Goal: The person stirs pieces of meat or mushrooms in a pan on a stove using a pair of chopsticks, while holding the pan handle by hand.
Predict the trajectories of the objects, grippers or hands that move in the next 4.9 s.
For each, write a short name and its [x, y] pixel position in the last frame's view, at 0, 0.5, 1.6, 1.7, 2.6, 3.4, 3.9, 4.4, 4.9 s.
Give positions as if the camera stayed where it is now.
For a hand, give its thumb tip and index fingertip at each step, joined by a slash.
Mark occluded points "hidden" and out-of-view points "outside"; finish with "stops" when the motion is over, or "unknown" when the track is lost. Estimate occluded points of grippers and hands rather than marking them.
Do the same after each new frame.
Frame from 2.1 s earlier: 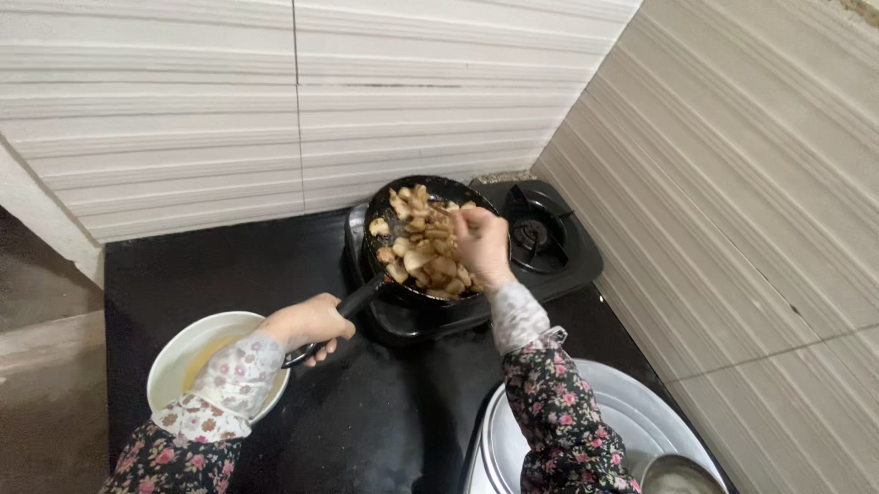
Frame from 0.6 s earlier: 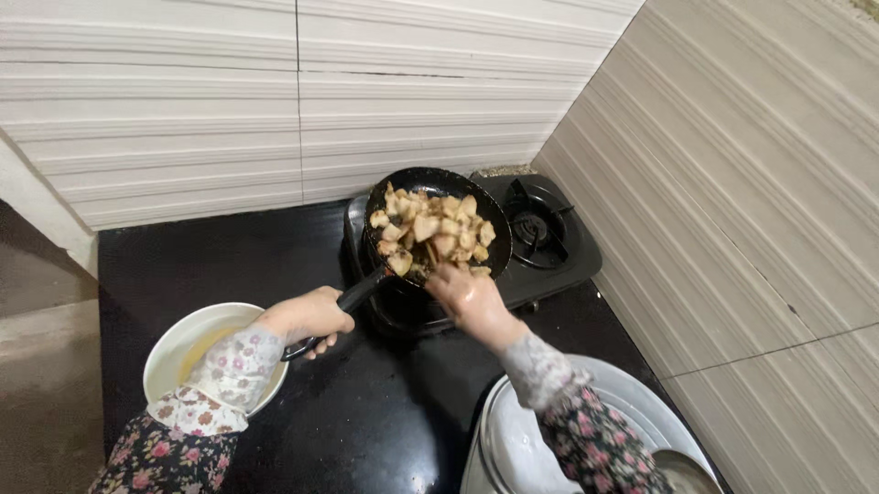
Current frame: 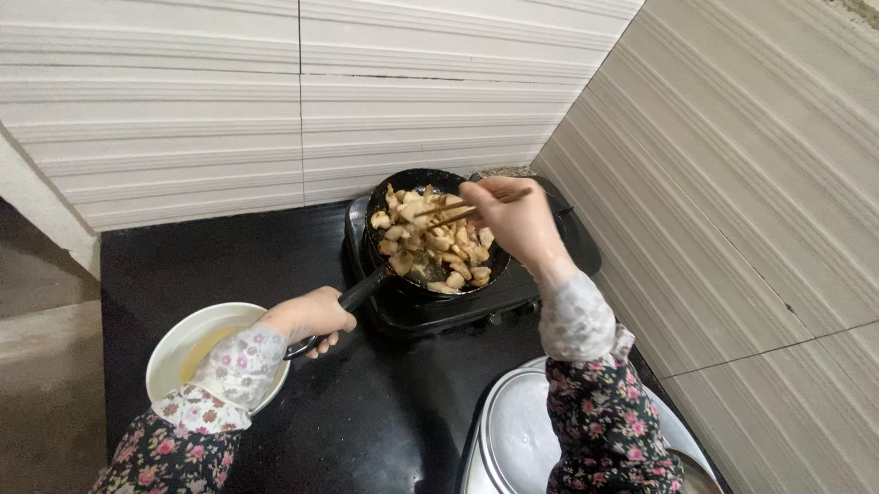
pair of wooden chopsticks: [470, 207] [464, 224] [486, 280] [487, 274] [464, 296] [489, 279] [470, 281] [484, 265] [455, 230]
right hand: [467, 189]/[461, 191] [468, 200]/[460, 210] [486, 275]/[481, 266] [483, 270]/[479, 260] [459, 287]/[459, 279] [476, 273]/[476, 260] [462, 280]/[464, 272] [489, 248]/[486, 243] [458, 220]/[458, 218]

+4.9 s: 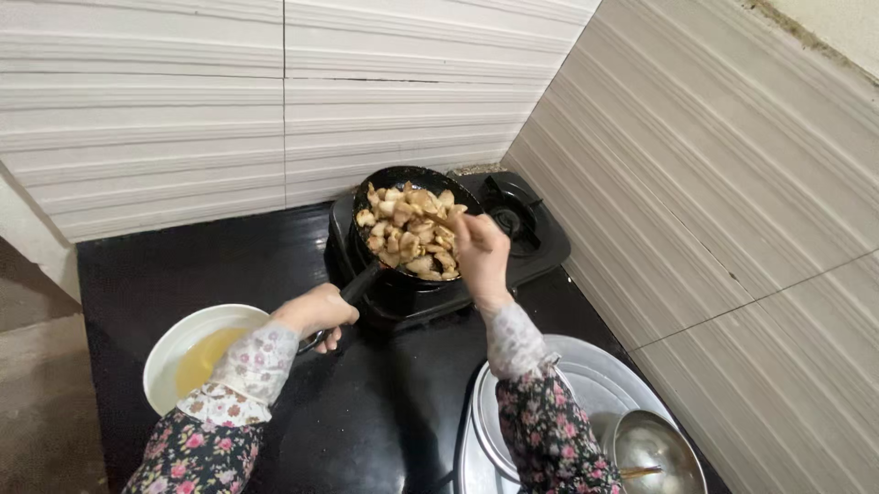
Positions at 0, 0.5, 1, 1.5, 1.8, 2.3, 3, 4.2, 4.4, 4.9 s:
pair of wooden chopsticks: [450, 225] [477, 230] [421, 225] [490, 226] [418, 237] [518, 219] [461, 204] [459, 284] [457, 275] [471, 197]
right hand: [453, 216]/[453, 215] [479, 220]/[472, 213] [419, 219]/[418, 216] [500, 215]/[496, 218] [415, 228]/[415, 243] [531, 205]/[521, 208] [464, 198]/[456, 198] [469, 304]/[468, 295] [459, 296]/[459, 287] [476, 179]/[474, 184]

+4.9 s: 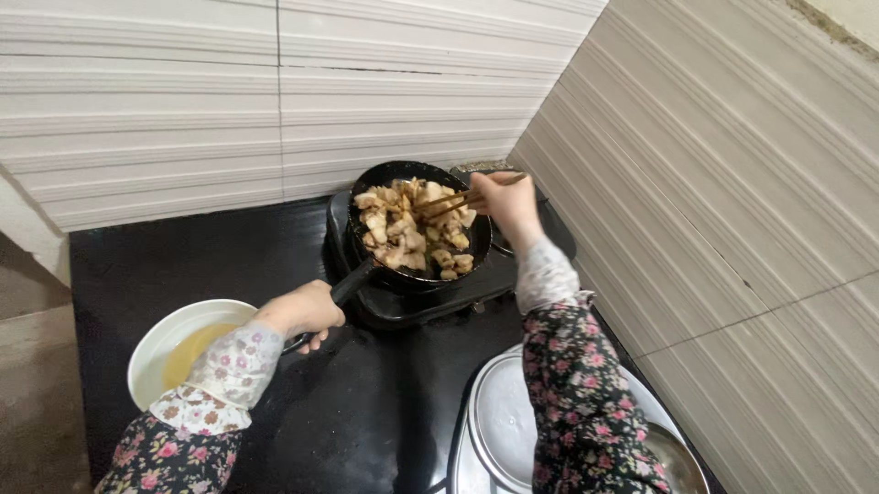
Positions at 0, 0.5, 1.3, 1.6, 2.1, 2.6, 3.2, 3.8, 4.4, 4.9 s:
pair of wooden chopsticks: [470, 196] [458, 258] [456, 208] [429, 241] [433, 220] [417, 215] [423, 233] [524, 231] [445, 220] [480, 221]
right hand: [475, 178]/[473, 182] [467, 247]/[460, 247] [457, 193]/[453, 184] [432, 230]/[427, 225] [440, 217]/[437, 210] [401, 200]/[397, 192] [418, 232]/[419, 228] [538, 215]/[535, 217] [443, 217]/[440, 214] [493, 201]/[485, 207]

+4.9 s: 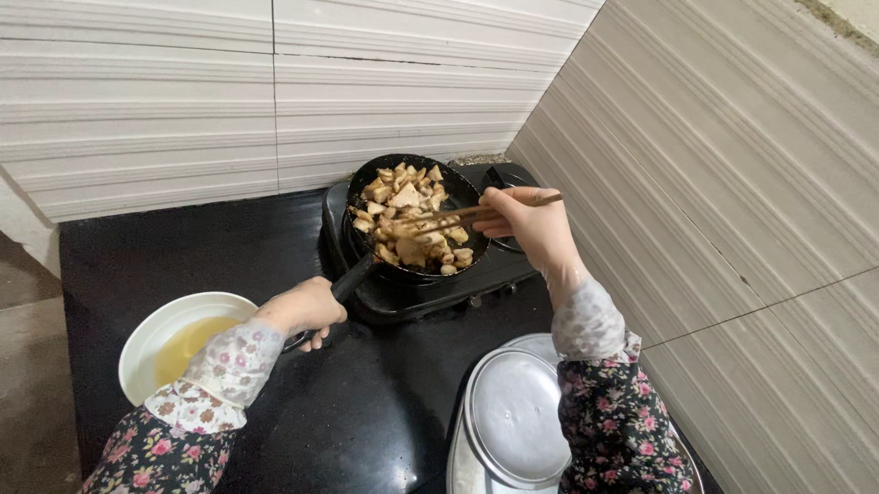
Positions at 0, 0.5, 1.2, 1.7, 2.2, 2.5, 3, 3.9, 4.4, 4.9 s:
pair of wooden chopsticks: [478, 213] [497, 230] [462, 263] [436, 242] [469, 281] [479, 290] [495, 284] [452, 232] [438, 229] [433, 210]
left hand: [341, 316]/[336, 317] [339, 314]/[334, 318] [338, 309]/[335, 312] [340, 313]/[335, 315] [339, 309]/[334, 308] [341, 308]/[335, 311] [343, 308]/[335, 311] [362, 300]/[327, 301] [415, 234]/[428, 216] [410, 232]/[415, 224]
right hand: [490, 192]/[483, 199] [514, 212]/[504, 217] [464, 267]/[462, 268] [435, 244]/[438, 243] [466, 280]/[466, 263] [486, 288]/[484, 279] [516, 276]/[497, 274] [452, 206]/[460, 228] [430, 214]/[435, 214] [430, 236]/[436, 226]

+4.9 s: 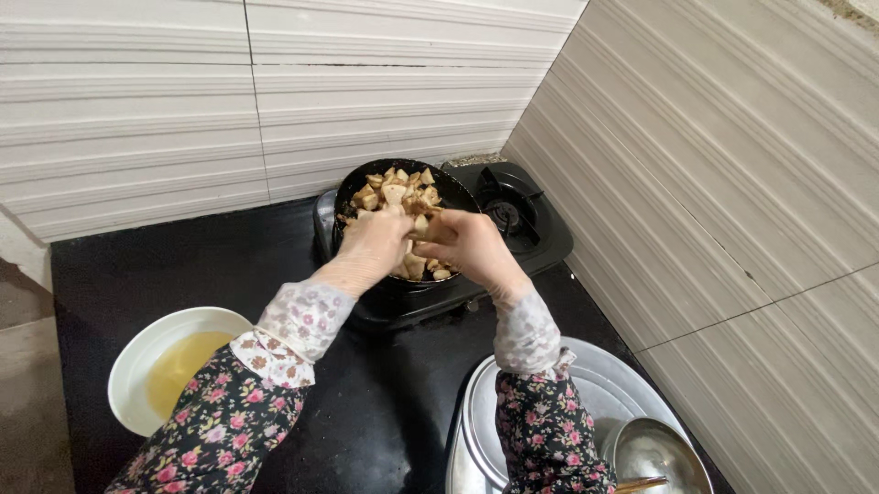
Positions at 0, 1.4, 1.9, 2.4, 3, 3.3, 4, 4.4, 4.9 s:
pair of wooden chopsticks: [423, 220] [424, 242] [475, 247] [485, 245] [470, 235] [484, 223] [423, 221] [475, 210] [508, 218]
left hand: [401, 242]/[406, 234] [406, 227]/[402, 217] [361, 261]/[348, 247] [347, 316]/[328, 312] [343, 309]/[321, 306] stops
right hand: [420, 247]/[426, 236] [445, 245]/[455, 237] [482, 241]/[487, 237] [491, 230]/[492, 229] [470, 239]/[469, 229] [489, 207]/[489, 188] [411, 214]/[418, 194] [500, 197]/[487, 196] [533, 197]/[520, 203]

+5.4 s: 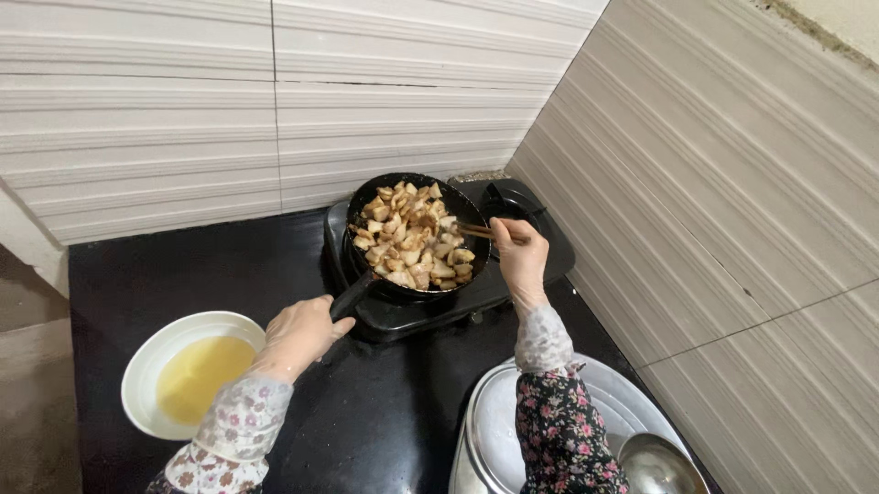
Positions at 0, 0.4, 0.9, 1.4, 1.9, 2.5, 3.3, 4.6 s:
pair of wooden chopsticks: [488, 233] [501, 262] [492, 324] [506, 335] [505, 348] [490, 259] [488, 242] [467, 203]
left hand: [354, 318]/[333, 316] [350, 317]/[330, 318] [358, 311]/[331, 297] [353, 321]/[340, 320] [363, 321]/[341, 316] [360, 325]/[336, 297] [360, 313]/[338, 303] [361, 317]/[340, 313]
right hand: [492, 219]/[493, 218] [524, 264]/[518, 257] [527, 349]/[510, 340] [550, 363]/[527, 352] [543, 373]/[519, 363] [526, 270]/[511, 261] [496, 236]/[492, 228] [468, 204]/[470, 187]

